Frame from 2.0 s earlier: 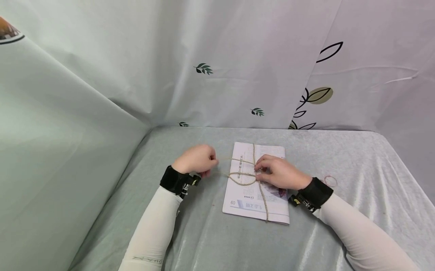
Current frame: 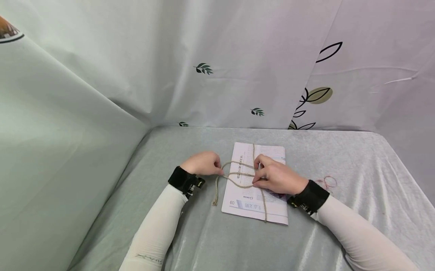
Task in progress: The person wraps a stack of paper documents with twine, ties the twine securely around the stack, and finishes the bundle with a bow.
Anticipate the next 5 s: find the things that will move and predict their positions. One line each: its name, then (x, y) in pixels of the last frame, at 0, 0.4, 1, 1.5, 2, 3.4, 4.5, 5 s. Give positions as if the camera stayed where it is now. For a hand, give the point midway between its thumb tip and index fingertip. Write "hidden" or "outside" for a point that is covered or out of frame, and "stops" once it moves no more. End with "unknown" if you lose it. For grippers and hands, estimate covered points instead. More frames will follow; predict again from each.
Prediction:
left hand: (217, 175) (215, 171) (217, 175) (223, 187) (225, 184) (237, 167) (239, 175) (239, 176)
right hand: (252, 187) (253, 178) stops

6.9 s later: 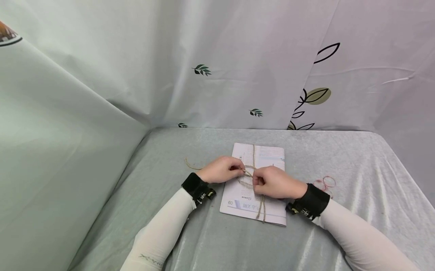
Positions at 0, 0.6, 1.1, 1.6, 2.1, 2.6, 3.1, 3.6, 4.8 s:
right hand: (256, 189) (269, 186) (270, 190) (257, 188) (255, 174) (253, 176) (257, 174) stops

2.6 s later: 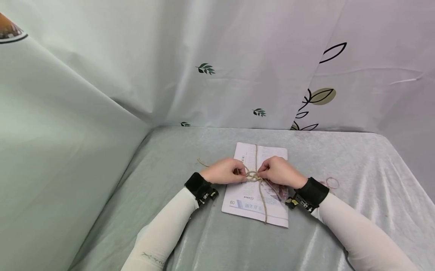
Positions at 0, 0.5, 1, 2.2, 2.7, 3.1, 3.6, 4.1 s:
right hand: (256, 177) (260, 174) (261, 175) (259, 173) (261, 170) (264, 165) (266, 163) (267, 162)

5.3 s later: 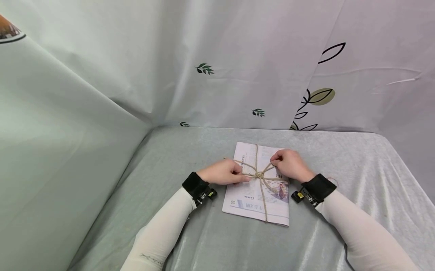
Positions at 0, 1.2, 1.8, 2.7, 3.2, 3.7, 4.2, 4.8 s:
left hand: (239, 183) (243, 194) (244, 190) (243, 172) (242, 172) (240, 174) (238, 173) (235, 174)
right hand: (270, 163) (266, 165) (259, 172) (256, 175) (251, 199) (269, 202) (275, 198) (287, 189)

